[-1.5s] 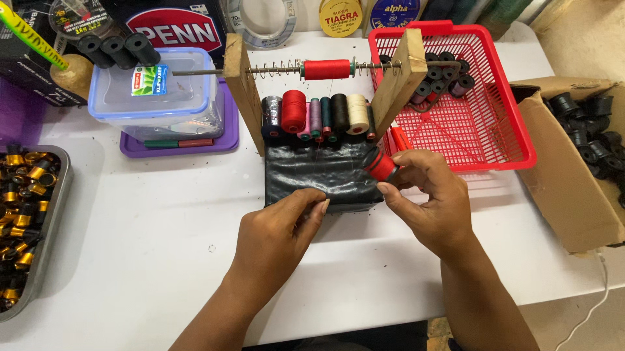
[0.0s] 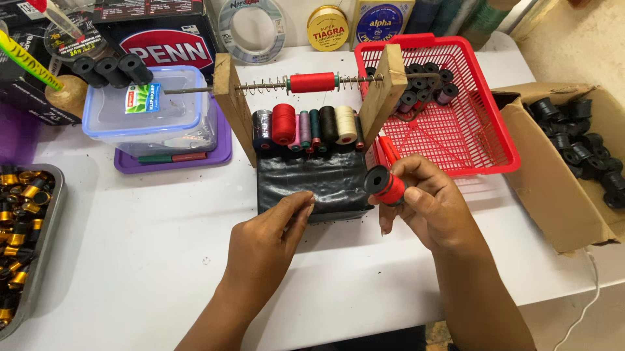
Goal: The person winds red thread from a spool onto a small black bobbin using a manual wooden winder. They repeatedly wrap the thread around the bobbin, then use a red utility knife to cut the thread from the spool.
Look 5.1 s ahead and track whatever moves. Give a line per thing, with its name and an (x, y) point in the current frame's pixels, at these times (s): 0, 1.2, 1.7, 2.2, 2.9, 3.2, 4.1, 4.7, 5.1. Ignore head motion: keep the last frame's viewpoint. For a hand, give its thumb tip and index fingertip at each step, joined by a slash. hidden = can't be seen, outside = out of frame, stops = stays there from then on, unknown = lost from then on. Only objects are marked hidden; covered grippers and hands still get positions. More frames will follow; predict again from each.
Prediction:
small black bobbin with red thread: (386, 186) (355, 187) (359, 184) (360, 190) (378, 183) (359, 249) (356, 184) (371, 180) (370, 182)
left hand: (306, 211)/(308, 198) (307, 222)/(305, 219) (311, 221)/(311, 218) (311, 219)/(311, 213) (303, 211)/(308, 199) (299, 206)/(305, 196) (312, 217)/(311, 216) (309, 213)/(311, 203) (307, 211)/(306, 201)
right hand: (407, 193)/(394, 180) (356, 207)/(365, 186) (359, 206)/(375, 182) (372, 204)/(375, 184) (401, 187)/(385, 176) (374, 253)/(363, 231) (357, 206)/(371, 183) (384, 192)/(388, 177) (387, 186)/(381, 179)

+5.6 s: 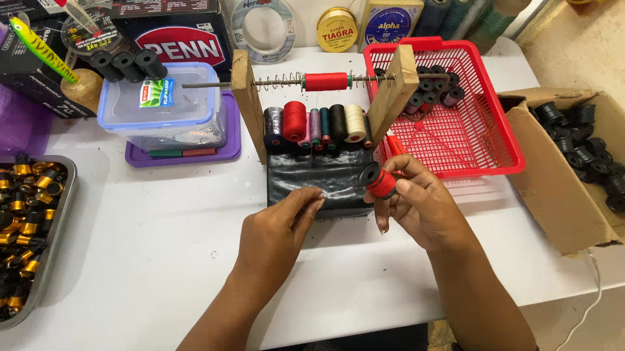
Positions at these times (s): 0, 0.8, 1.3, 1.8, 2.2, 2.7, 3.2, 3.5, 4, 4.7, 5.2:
small black bobbin with red thread: (379, 181) (344, 207) (345, 197) (358, 184) (355, 188) (348, 199) (353, 193) (352, 194) (365, 207) stops
left hand: (314, 204)/(318, 195) (310, 204)/(312, 199) (311, 207)/(311, 202) (322, 212)/(323, 208) (323, 212)/(324, 206) (337, 220)/(330, 190) (336, 218)/(336, 189) (337, 220)/(340, 188) (347, 230)/(358, 202) (354, 240)/(359, 205) (352, 241)/(359, 205)
right hand: (401, 184)/(386, 174) (354, 225)/(350, 199) (357, 215)/(352, 200) (359, 204)/(368, 185) (360, 210)/(372, 185) (361, 211)/(360, 193) (368, 199)/(351, 184) (352, 210)/(350, 181) (363, 209)/(354, 198) (364, 217)/(358, 198) (363, 217)/(357, 198)

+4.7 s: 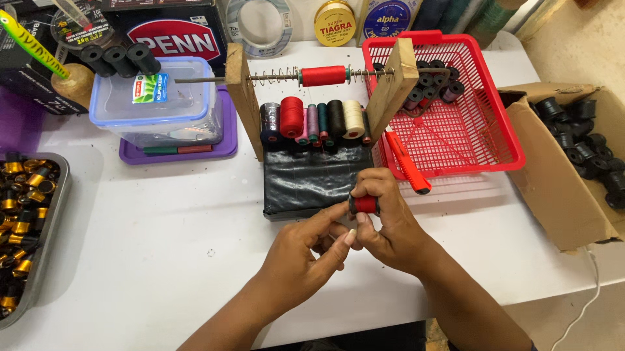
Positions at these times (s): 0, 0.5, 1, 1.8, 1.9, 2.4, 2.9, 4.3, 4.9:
right hand: (362, 215)/(356, 196) (361, 215)/(355, 196) (368, 211)/(360, 199) (352, 214)/(351, 189) (352, 216)/(352, 188) (362, 209)/(357, 192) (375, 206)/(368, 198) (368, 203)/(363, 189) (366, 209)/(364, 191)

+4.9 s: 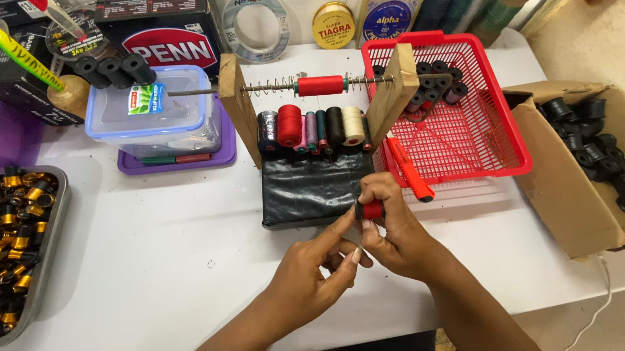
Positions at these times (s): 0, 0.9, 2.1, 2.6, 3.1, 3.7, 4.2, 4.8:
small black bobbin with red thread: (370, 210) (368, 206) (363, 198) (373, 172) (376, 172) (397, 165) (380, 228) (354, 204)
left hand: (358, 259)/(358, 206) (357, 260)/(358, 207) (348, 249)/(349, 200) (340, 236)/(345, 226) (338, 234)/(343, 229) (327, 225)/(332, 203) (314, 215)/(318, 199) (297, 234)/(299, 234)
right hand: (366, 221)/(364, 203) (365, 229)/(357, 182) (374, 212)/(356, 180) (381, 189)/(377, 160) (386, 182)/(384, 164) (412, 169)/(402, 154) (398, 232)/(379, 207) (362, 224)/(362, 195)

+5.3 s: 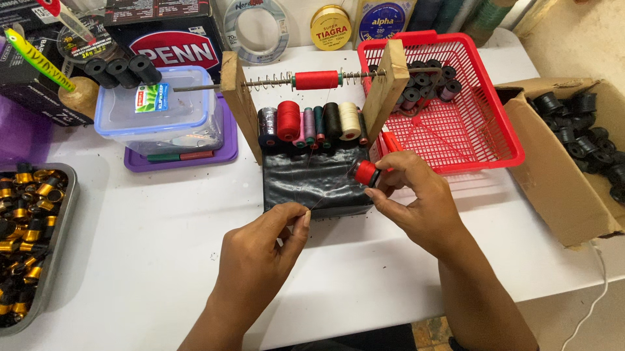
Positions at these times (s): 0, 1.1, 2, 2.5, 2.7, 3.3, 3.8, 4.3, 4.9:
small black bobbin with red thread: (365, 173) (379, 170) (344, 257) (345, 193) (351, 182) (364, 172) (381, 161) (375, 176) (347, 261)
left hand: (304, 221)/(304, 218) (302, 211)/(305, 184) (286, 198)/(289, 173) (293, 214)/(293, 213) (297, 215)/(297, 217) (305, 213)/(306, 201) (302, 210)/(301, 185) (302, 209)/(302, 182) (284, 198)/(283, 169)
right hand: (368, 193)/(380, 167) (391, 181)/(391, 161) (358, 266)/(348, 241) (353, 212)/(354, 191) (355, 204)/(363, 179) (365, 193)/(380, 167) (385, 178)/(396, 159) (389, 187)/(387, 168) (362, 267)/(349, 245)

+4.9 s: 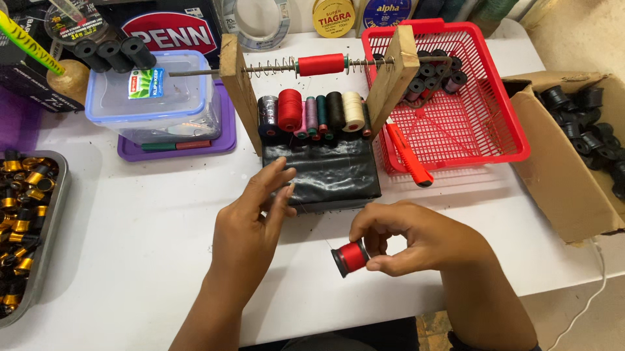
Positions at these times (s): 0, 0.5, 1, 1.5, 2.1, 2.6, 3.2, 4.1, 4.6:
small black bobbin with red thread: (351, 257) (353, 184) (361, 172) (380, 161) (385, 168) (378, 202) (345, 198) (368, 164) (368, 165)
left hand: (286, 191)/(286, 161) (302, 211)/(302, 207) (306, 212)/(306, 210) (316, 211)/(311, 190) (309, 208)/(308, 171) (299, 201)/(306, 170) (296, 203)/(300, 201) (313, 207)/(314, 186) (304, 202)/(310, 178)
right hand: (366, 263)/(353, 240) (358, 203)/(362, 180) (364, 193)/(375, 169) (379, 180)/(395, 155) (396, 182)/(397, 157) (396, 215)/(385, 187) (356, 216)/(355, 196) (372, 181)/(382, 160) (374, 185)/(385, 157)

